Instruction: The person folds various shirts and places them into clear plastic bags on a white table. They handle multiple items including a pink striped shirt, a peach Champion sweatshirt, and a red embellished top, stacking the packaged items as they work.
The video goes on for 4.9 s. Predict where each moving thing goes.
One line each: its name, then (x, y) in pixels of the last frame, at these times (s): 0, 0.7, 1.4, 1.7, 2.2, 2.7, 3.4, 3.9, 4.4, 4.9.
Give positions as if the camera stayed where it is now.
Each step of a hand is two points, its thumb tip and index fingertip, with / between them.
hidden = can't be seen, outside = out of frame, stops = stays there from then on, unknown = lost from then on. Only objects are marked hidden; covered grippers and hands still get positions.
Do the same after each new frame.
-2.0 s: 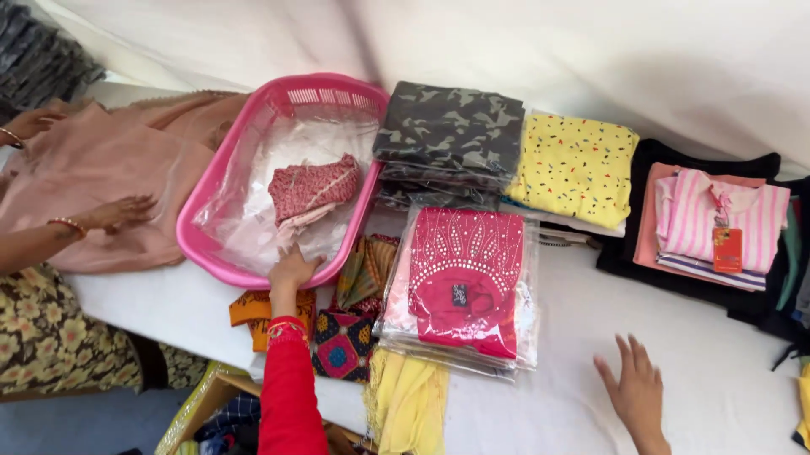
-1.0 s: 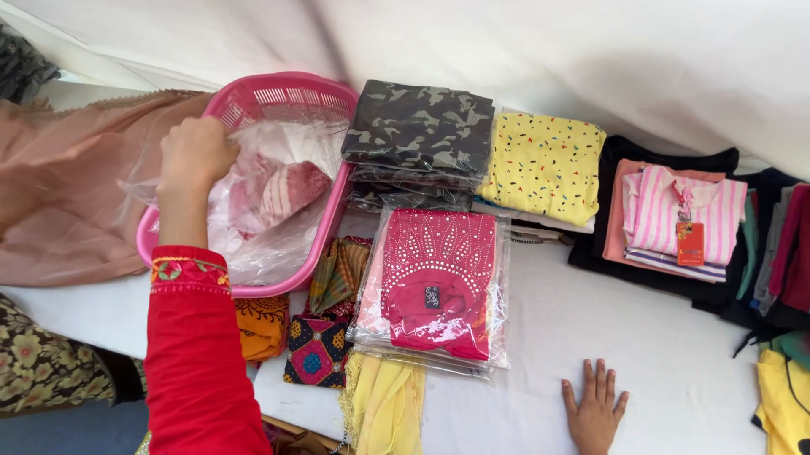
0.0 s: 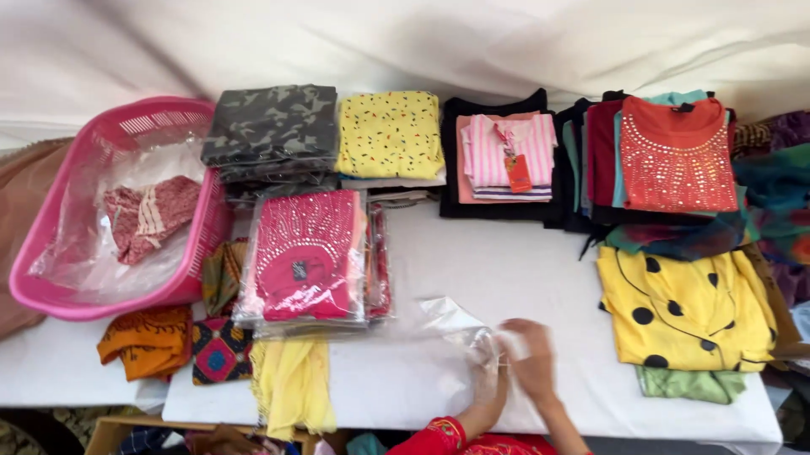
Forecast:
clear plastic bag: (443, 335) (471, 341) (510, 317) (478, 351) (472, 338) (469, 334) (451, 331) stops
bagged magenta studded top: (305, 255) (305, 255) (287, 262) (293, 267) (297, 261) (297, 261) (291, 247) (282, 238) (244, 240) (263, 249)
left hand: (511, 394)/(514, 364) (502, 378)/(497, 347) (231, 307)/(201, 298) (258, 342)/(218, 357) (478, 371)/(473, 334) (483, 365)/(476, 332) (320, 264)/(290, 242) (316, 254)/(295, 233) (323, 394)/(288, 391) (296, 299)/(283, 276)
right hand: (500, 343)/(507, 328) (529, 333)/(518, 321) (571, 322)/(575, 313) (553, 328)/(570, 302) (549, 324)/(544, 306) (438, 309)/(451, 293) (467, 319)/(485, 293) (465, 319)/(484, 294) (465, 320)/(482, 296) (474, 319)/(483, 295)

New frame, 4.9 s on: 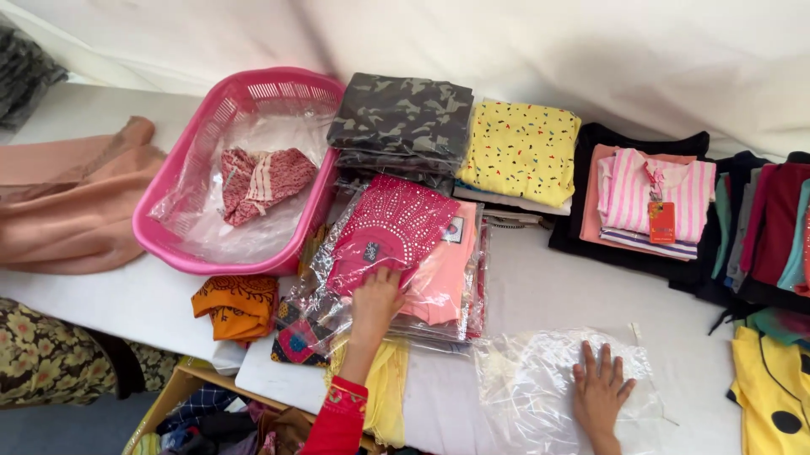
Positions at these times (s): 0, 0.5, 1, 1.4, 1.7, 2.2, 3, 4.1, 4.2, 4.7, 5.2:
clear plastic bag: (563, 389) (512, 365) (517, 342) (517, 342) (517, 342) (517, 342) (526, 323) (588, 351) (591, 353) (568, 356) (568, 356)
bagged magenta studded top: (386, 240) (414, 249) (490, 285) (520, 314) (547, 314) (459, 256) (395, 298) stops
bagged peach Champion shirt: (437, 272) (437, 272) (437, 272) (406, 261) (399, 259) (359, 215) (409, 241) (404, 235) stops
left hand: (401, 297)/(394, 270) (461, 280)/(465, 262) (490, 298)/(486, 286) (466, 267)/(454, 249) (452, 269)/(446, 241) (357, 192)/(359, 174) (470, 269)/(459, 245) (609, 376)/(601, 339) (625, 378)/(614, 340) (626, 380)/(605, 342) (623, 376)/(607, 342)
right hand: (574, 365)/(589, 342) (513, 311)/(515, 297) (536, 285)/(537, 274) (546, 313)/(544, 296) (572, 311)/(576, 290) (489, 258)/(484, 240) (541, 305)/(539, 285) (608, 392)/(635, 366) (642, 390)/(660, 366) (790, 306)/outside (794, 284)/outside

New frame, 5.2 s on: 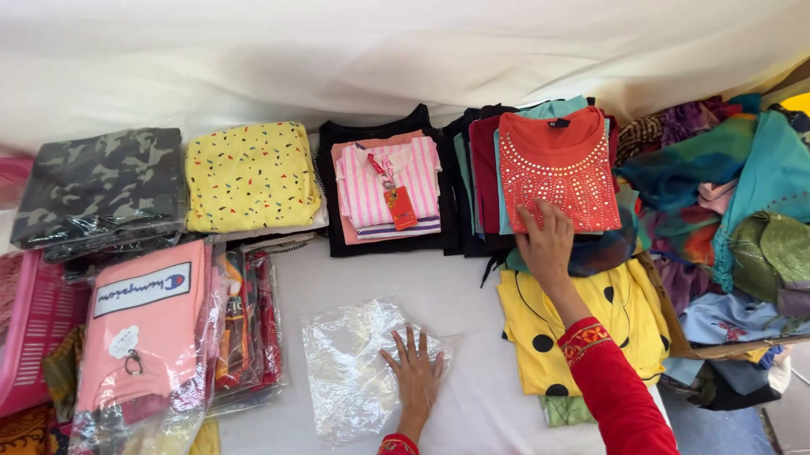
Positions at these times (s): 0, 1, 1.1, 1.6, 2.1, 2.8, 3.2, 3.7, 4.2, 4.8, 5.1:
red embellished top: (557, 172) (589, 167) (585, 166) (577, 168) (568, 172) (555, 173) (556, 175) (559, 174) (588, 168) (606, 174) (605, 172)
right hand: (520, 229)/(522, 206) (587, 188)/(607, 186) (580, 193)/(601, 194) (623, 189)/(634, 194) (530, 199)/(536, 171) (536, 213)/(548, 207) (510, 203)/(521, 186) (525, 202)/(528, 181) (595, 179)/(597, 164) (598, 171)/(619, 168) (590, 172)/(614, 173)

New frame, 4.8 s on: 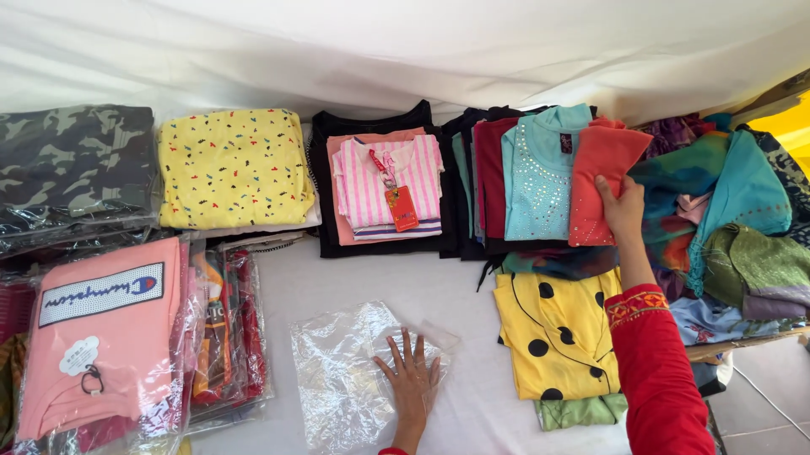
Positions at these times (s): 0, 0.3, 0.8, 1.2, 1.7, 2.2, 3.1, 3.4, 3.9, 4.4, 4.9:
clear plastic bag: (363, 377) (363, 377) (363, 377) (367, 368) (373, 353) (364, 361) (364, 331) (368, 330) (363, 343) (355, 339) (371, 333)
red embellished top: (605, 181) (604, 179) (623, 191) (555, 318) (425, 323) (414, 329) (414, 315) (428, 306) (471, 386) (463, 378) (451, 378)
left hand: (436, 358)/(417, 333) (438, 357)/(419, 332) (437, 362)/(418, 337) (446, 368)/(444, 341) (449, 382)/(465, 364) (422, 386)/(398, 357) (418, 390)/(406, 373) (408, 405)/(398, 372) (409, 372)/(407, 354) (393, 394)/(397, 369) (417, 363)/(412, 358)
right hand: (599, 178)/(618, 175) (590, 178)/(612, 179) (626, 186)/(624, 178) (564, 314)/(559, 302) (411, 319)/(413, 316) (409, 326)/(445, 295) (415, 329)/(400, 316) (434, 322)/(428, 301) (484, 399)/(457, 386) (470, 394)/(448, 376) (439, 391)/(424, 367)

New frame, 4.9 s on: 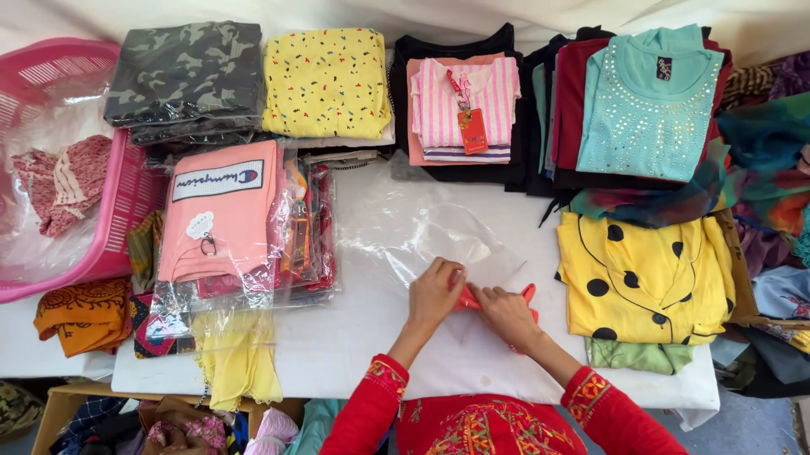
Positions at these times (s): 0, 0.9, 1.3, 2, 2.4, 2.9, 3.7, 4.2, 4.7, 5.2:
clear plastic bag: (424, 240) (418, 236) (417, 240) (429, 241) (432, 248) (439, 259) (445, 265) stops
red embellished top: (496, 301) (472, 287) (470, 282) (425, 253) (437, 253) (427, 242) (434, 248) stops
left hand: (463, 274)/(459, 269) (466, 277)/(461, 273) (470, 284)/(464, 276) (472, 284)/(471, 275) (473, 319)/(466, 299) (432, 319)/(418, 297) (418, 326)/(395, 311) (485, 325)/(475, 297) (479, 327)/(481, 308) (479, 318)/(484, 305)
right hand: (483, 309)/(471, 287) (506, 290)/(502, 267) (467, 323)/(463, 299) (410, 266)/(403, 238) (424, 286)/(433, 239) (427, 250)/(429, 218) (521, 322)/(518, 311) (500, 338)/(502, 331) (529, 344)/(514, 329) (497, 330)/(485, 310)

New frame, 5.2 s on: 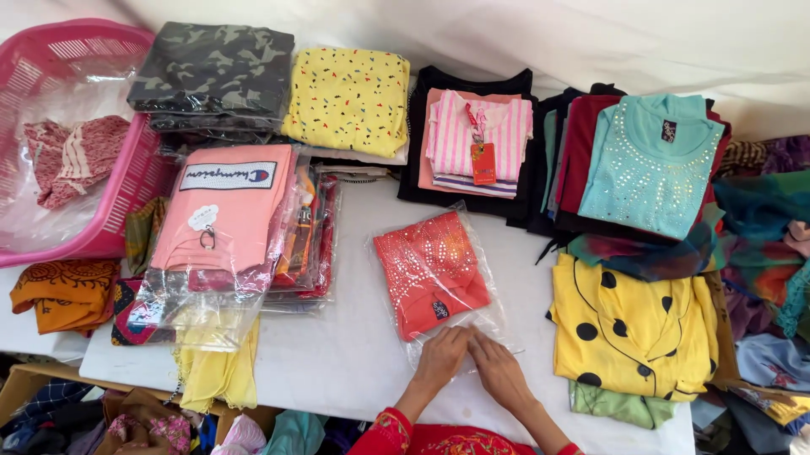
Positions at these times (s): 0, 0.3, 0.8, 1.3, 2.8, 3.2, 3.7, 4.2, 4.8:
clear plastic bag: (439, 284) (435, 285) (439, 283) (435, 285) (432, 277) (437, 279) (441, 266) (434, 272) (432, 277)
left hand: (464, 346)/(471, 333) (473, 350)/(477, 342) (466, 355)/(475, 343) (465, 357)/(474, 343) (410, 343)/(390, 333) (391, 328)/(372, 306) (386, 324)/(378, 300) (386, 329)/(379, 322) (429, 306)/(414, 277)
right hand: (480, 361)/(470, 339) (454, 318)/(447, 289) (472, 347)/(474, 326) (445, 348)/(438, 316) (497, 310)/(498, 310) (510, 296)/(513, 294) (512, 295)/(516, 293) (496, 312)/(502, 310) (448, 304)/(460, 270)

